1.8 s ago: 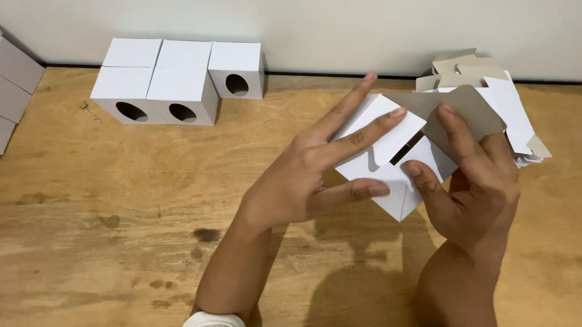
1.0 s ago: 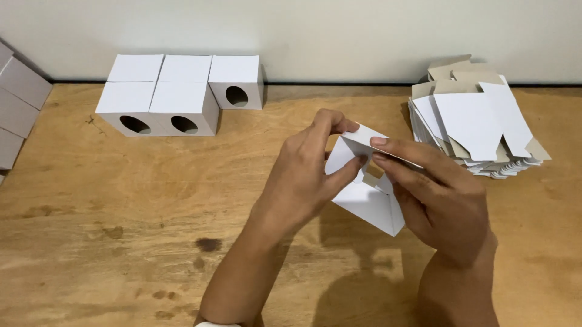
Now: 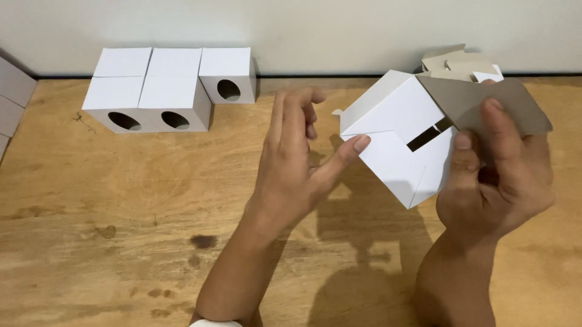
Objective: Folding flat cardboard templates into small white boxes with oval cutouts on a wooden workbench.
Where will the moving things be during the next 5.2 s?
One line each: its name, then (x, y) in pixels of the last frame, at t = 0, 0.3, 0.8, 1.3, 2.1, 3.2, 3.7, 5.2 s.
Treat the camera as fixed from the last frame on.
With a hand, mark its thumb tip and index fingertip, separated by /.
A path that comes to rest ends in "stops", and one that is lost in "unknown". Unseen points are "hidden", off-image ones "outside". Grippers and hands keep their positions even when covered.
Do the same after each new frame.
white cardboard box with oval cutout: (405, 136) (411, 130) (356, 109) (359, 102) (363, 100) (388, 94) (327, 197) (325, 211)
left hand: (362, 139)/(327, 101) (375, 159)/(340, 103) (348, 135)/(308, 95) (361, 151)/(346, 112) (360, 153)/(341, 114) (375, 153)/(355, 129) (326, 232)/(320, 213) (315, 230)/(297, 199)
right hand: (472, 128)/(492, 107) (481, 132)/(507, 107) (388, 157)/(402, 125) (384, 156)/(406, 128) (396, 153)/(439, 111) (422, 124)/(411, 130) (330, 223)/(329, 198) (345, 237)/(355, 188)

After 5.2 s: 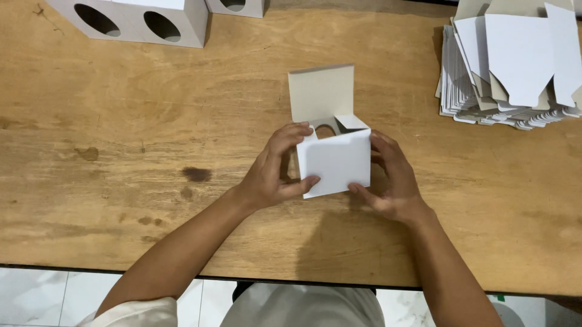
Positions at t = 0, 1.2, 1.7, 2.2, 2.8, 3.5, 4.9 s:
white cardboard box with oval cutout: (334, 156) (334, 156) (334, 156) (335, 157) (340, 175) (332, 179) (341, 156)
left hand: (321, 177)/(306, 140) (346, 204)/(320, 193) (342, 201)/(332, 183) (309, 168)/(304, 152) (304, 185)/(306, 161) (321, 209)/(327, 156) (326, 181)/(325, 178)
right hand: (350, 187)/(371, 134) (348, 183)/(348, 168) (375, 182)/(392, 186) (371, 181)/(395, 169) (360, 210)/(380, 168) (336, 236)/(346, 201) (352, 181)/(351, 174)

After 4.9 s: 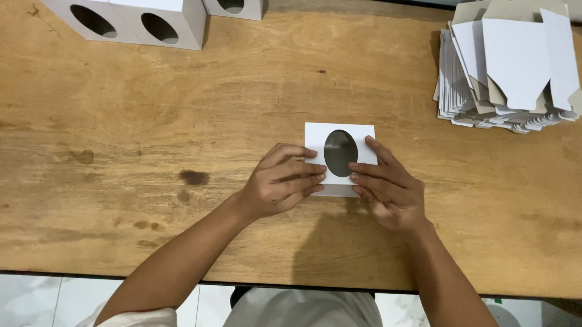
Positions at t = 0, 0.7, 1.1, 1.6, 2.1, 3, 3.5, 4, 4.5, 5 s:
white cardboard box with oval cutout: (340, 159) (341, 157) (341, 158) (335, 173) (345, 166) (344, 166) (333, 156) (325, 145) (313, 135) (253, 77)
left hand: (325, 185)/(325, 181) (326, 189)/(323, 184) (324, 187)/(324, 184) (307, 164)/(308, 154) (327, 201)/(325, 145) (331, 211)/(339, 186) (312, 183)/(308, 155) (318, 175)/(320, 148) (297, 148)/(304, 134) (240, 90)/(215, 87)
right hand: (351, 185)/(351, 178) (351, 179)/(353, 180) (366, 179)/(369, 176) (342, 205)/(353, 175) (346, 194)/(351, 168) (350, 201)/(339, 182) (395, 164)/(372, 157) (376, 163)/(374, 156) (331, 178)/(346, 145) (269, 112)/(282, 81)

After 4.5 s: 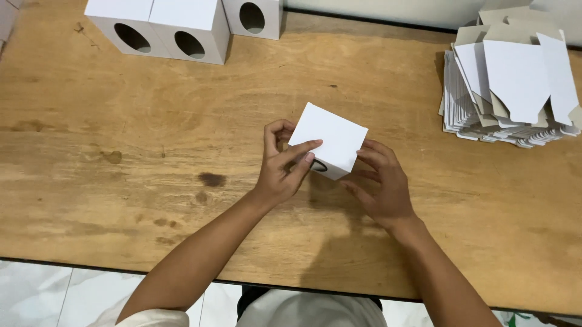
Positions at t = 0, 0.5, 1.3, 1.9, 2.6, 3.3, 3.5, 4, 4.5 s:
white cardboard box with oval cutout: (327, 142) (273, 89) (243, 36) (243, 31) (243, 30) (246, 31) (247, 31) stops
left hand: (313, 153)/(320, 139) (262, 100)/(239, 97) (242, 74)/(234, 66) (247, 74)/(243, 73) (132, 53)/(120, 61) (119, 39)/(105, 34) (119, 40)/(107, 35) (50, 11)/(90, 9) outside
right hand: (344, 182)/(359, 151) (287, 120)/(301, 92) (271, 68)/(273, 26) (272, 66)/(276, 23) (265, 65)/(286, 28) (267, 62)/(274, 35) (268, 62)/(275, 35) (304, 20)/(298, 17) (289, 16)/(281, 10)

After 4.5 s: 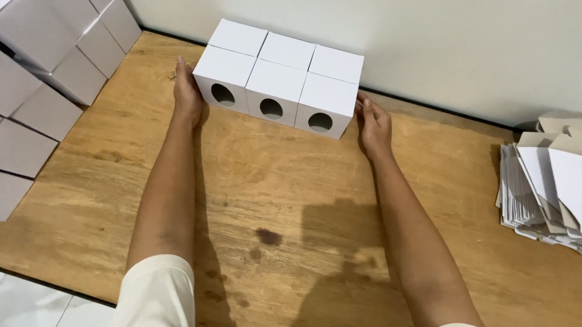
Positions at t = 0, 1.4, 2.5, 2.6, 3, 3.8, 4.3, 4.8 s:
left hand: (180, 57)/(216, 59) (199, 61)/(209, 83) (197, 61)/(219, 73) (197, 62)/(218, 74) (191, 60)/(214, 60) (243, 121)/(244, 129) (502, 210)/(499, 200) outside/(568, 214)
right hand: (366, 100)/(355, 92) (350, 106)/(348, 93) (350, 104)/(350, 93) (351, 105)/(349, 93) (356, 105)/(357, 90) (391, 112)/(393, 102) (535, 208)/(545, 199) (562, 221)/outside

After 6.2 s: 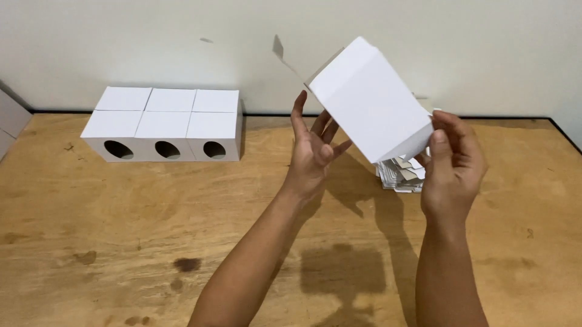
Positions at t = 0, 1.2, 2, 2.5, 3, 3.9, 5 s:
flat white cardboard box template: (368, 102) (336, 176) (319, 169) (316, 178) (319, 181) (320, 186) (325, 193)
left hand: (328, 149)/(305, 92) (295, 149)/(282, 118) (287, 148)/(295, 152) (298, 154)/(300, 156) (302, 150)/(303, 152) (310, 158)/(302, 158) (308, 158)/(304, 148)
right hand: (440, 132)/(440, 117) (351, 156)/(350, 146) (360, 169)/(361, 167) (342, 165)/(339, 169) (332, 155)/(334, 157) (324, 160)/(322, 162) (342, 157)/(338, 168)

